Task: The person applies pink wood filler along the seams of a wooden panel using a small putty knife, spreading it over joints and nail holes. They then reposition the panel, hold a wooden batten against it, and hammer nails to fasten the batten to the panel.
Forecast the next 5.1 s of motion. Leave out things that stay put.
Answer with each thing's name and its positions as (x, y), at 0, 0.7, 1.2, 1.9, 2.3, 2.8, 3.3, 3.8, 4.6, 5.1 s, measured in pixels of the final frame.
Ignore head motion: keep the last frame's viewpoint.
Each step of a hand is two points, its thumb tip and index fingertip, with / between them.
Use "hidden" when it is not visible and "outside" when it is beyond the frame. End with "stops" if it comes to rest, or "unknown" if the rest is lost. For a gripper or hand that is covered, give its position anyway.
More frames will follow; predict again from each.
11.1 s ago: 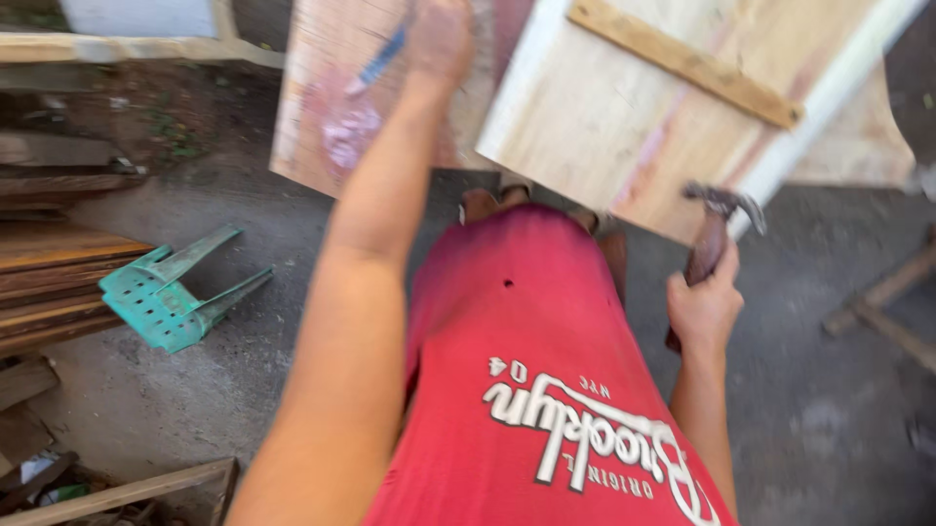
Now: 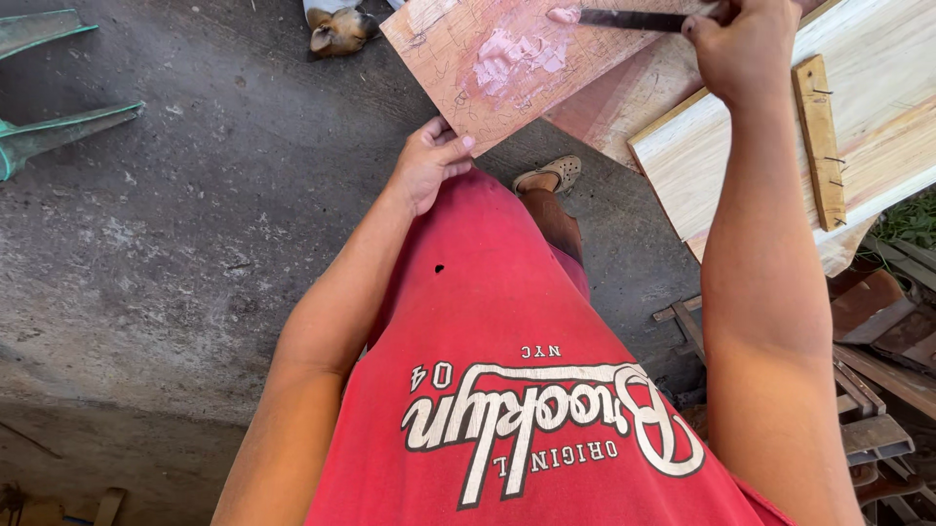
putty knife with dark handle: hidden (570, 98) (560, 105) (575, 97) (597, 62) (619, 114) (640, 179) (656, 192) (615, 201) (654, 134)
plywood mixing board with pink filler: (534, 51) (517, 50) (515, 52) (519, 57) (532, 49) (525, 55) (529, 63) (613, 92) (591, 95) (584, 99)
left hand: (468, 140)/(466, 122) (469, 133)/(470, 128) (473, 147)/(472, 137) (475, 148)/(475, 141) (473, 146)/(474, 139) (486, 140)/(488, 127) (497, 153)/(511, 140) (551, 163)/(566, 162) (546, 157)/(562, 159) (541, 161)/(557, 163)

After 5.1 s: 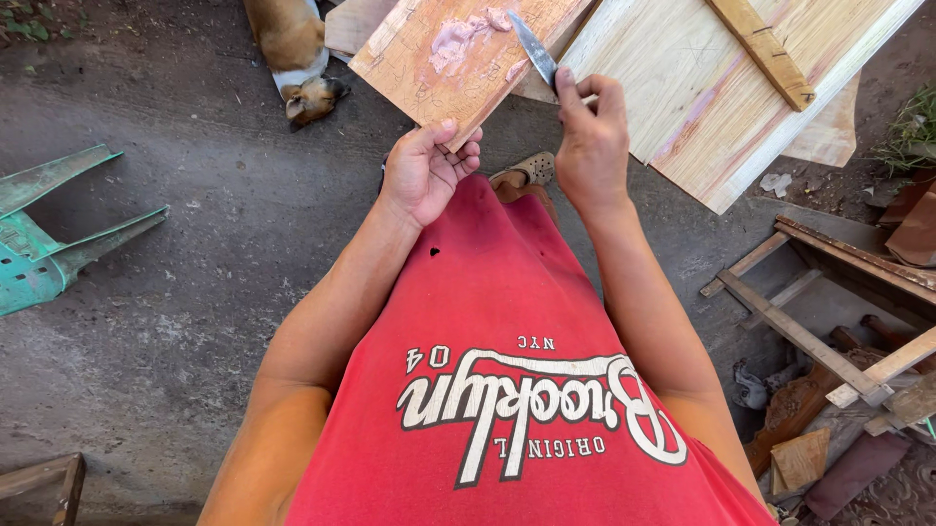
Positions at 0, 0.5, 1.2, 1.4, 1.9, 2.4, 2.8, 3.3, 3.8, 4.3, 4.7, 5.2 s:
putty knife with dark handle: (540, 57) (587, 115) (590, 78) (571, 43) (554, 107) (531, 135) (583, 96) (540, 132) (580, 104) (598, 89) (553, 138) (565, 113)
left hand: (447, 123)/(466, 122) (447, 116)/(467, 117) (444, 117)/(464, 119) (443, 121)/(463, 122) (459, 122)/(473, 124) (459, 128)/(471, 129) (446, 126)/(453, 124) (455, 130)/(460, 128) (452, 133)/(457, 131) (436, 133)/(453, 134) (443, 141)/(455, 141) (450, 144)/(454, 146)
right hand: (580, 131)/(568, 88) (592, 141)/(583, 103) (594, 113)/(598, 87) (580, 111)/(594, 72) (576, 150)/(570, 117) (578, 167)/(568, 143) (597, 135)/(594, 118) (579, 148)/(574, 130) (596, 138)/(589, 121) (603, 139)/(594, 108) (594, 151)/(584, 126) (584, 144)/(580, 123)

